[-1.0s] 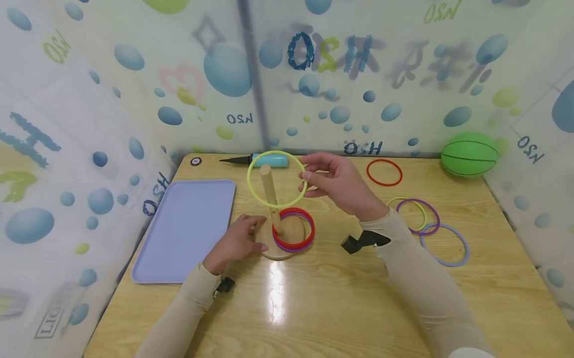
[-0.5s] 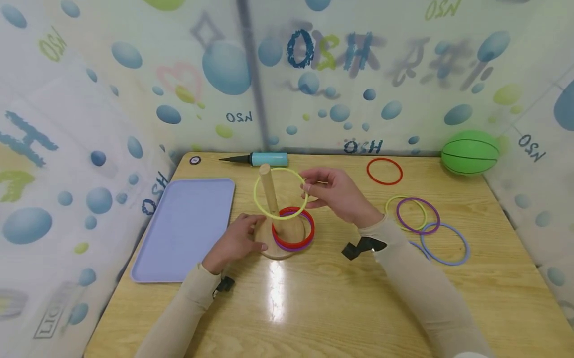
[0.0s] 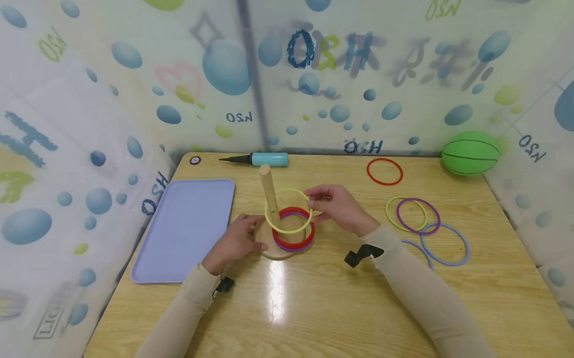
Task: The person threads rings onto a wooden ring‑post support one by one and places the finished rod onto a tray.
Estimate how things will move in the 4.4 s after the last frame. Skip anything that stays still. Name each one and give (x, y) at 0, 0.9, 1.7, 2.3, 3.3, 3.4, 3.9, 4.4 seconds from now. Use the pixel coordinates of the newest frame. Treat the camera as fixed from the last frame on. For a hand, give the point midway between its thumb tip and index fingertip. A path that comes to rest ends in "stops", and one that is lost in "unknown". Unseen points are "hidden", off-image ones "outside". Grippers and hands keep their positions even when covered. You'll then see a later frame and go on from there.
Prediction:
yellow plastic ring: (289, 211) (293, 226) stops
blue plastic ring: (410, 263) (410, 263) (410, 263) (410, 263) (409, 266) (408, 267) (389, 256) (375, 241)
right hand: (302, 200) (303, 214) (322, 214) (371, 219) (393, 242) (393, 242) (387, 236) (380, 224)

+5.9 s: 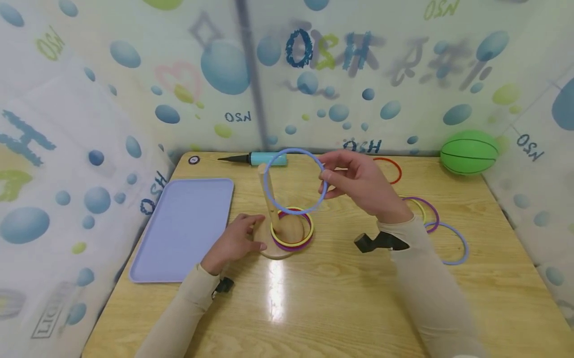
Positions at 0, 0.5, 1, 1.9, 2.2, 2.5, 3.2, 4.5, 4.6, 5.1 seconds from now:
blue plastic ring: (295, 181) (273, 182) (280, 194) (288, 224) stops
right hand: (313, 170) (290, 171) (295, 185) (299, 210) (302, 210) (302, 210) (312, 209) (409, 181) (414, 182) (421, 194)

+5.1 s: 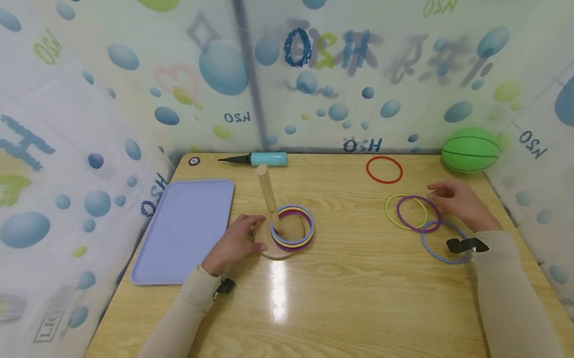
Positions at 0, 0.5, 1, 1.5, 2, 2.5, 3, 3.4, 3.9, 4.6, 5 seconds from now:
purple plastic ring: (419, 215) (418, 217) (412, 210) (402, 203) (387, 190) (363, 182) (317, 177) (285, 178) (280, 192) (289, 215) (293, 222)
right hand: (423, 193) (420, 203) (419, 201) (413, 193) (399, 182) (377, 174) (335, 165) (302, 167) (293, 181) (300, 202) (302, 208)

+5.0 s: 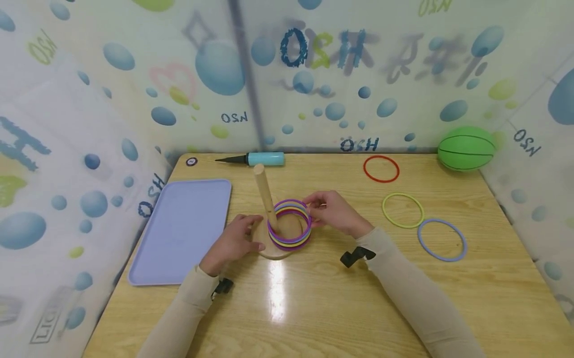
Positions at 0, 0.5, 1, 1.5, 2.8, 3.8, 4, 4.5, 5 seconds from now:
yellow plastic ring: (403, 211) (403, 211) (403, 211) (403, 211) (403, 211) (393, 212) (389, 209) (376, 201) (365, 193)
right hand: (299, 207) (301, 211) (310, 211) (340, 201) (405, 192) (401, 200) (398, 196) (391, 191) (379, 184)

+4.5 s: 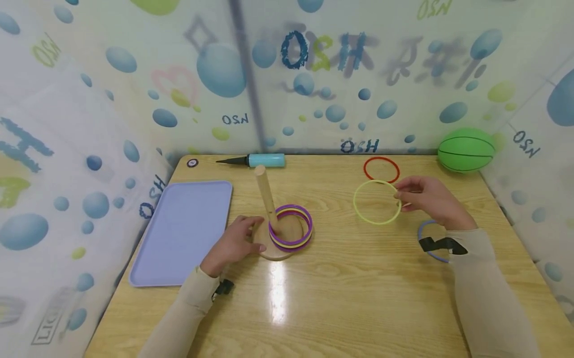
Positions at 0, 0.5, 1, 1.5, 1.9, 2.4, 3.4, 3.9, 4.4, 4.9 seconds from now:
yellow plastic ring: (377, 202) (365, 194) (349, 185) (319, 173) (279, 171) (278, 185) (288, 215) (290, 221) stops
right hand: (391, 192) (379, 185) (367, 176) (340, 162) (302, 163) (295, 176) (301, 203) (302, 209) (303, 212) (310, 211)

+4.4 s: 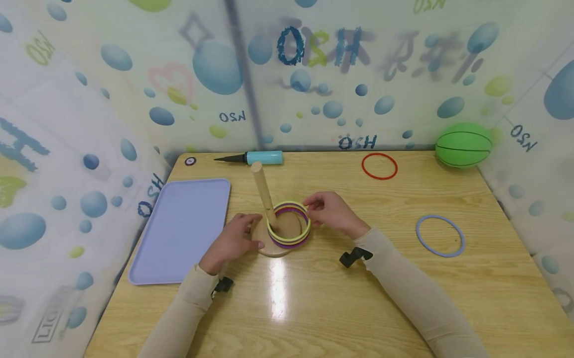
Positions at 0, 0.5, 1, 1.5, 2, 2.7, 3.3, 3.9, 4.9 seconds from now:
blue plastic ring: (440, 236) (440, 236) (440, 236) (440, 236) (440, 236) (440, 239) (419, 228) (395, 210) (339, 186)
right hand: (301, 209) (308, 208) (345, 200) (390, 198) (426, 204) (435, 216) (425, 212) (407, 199) (357, 175)

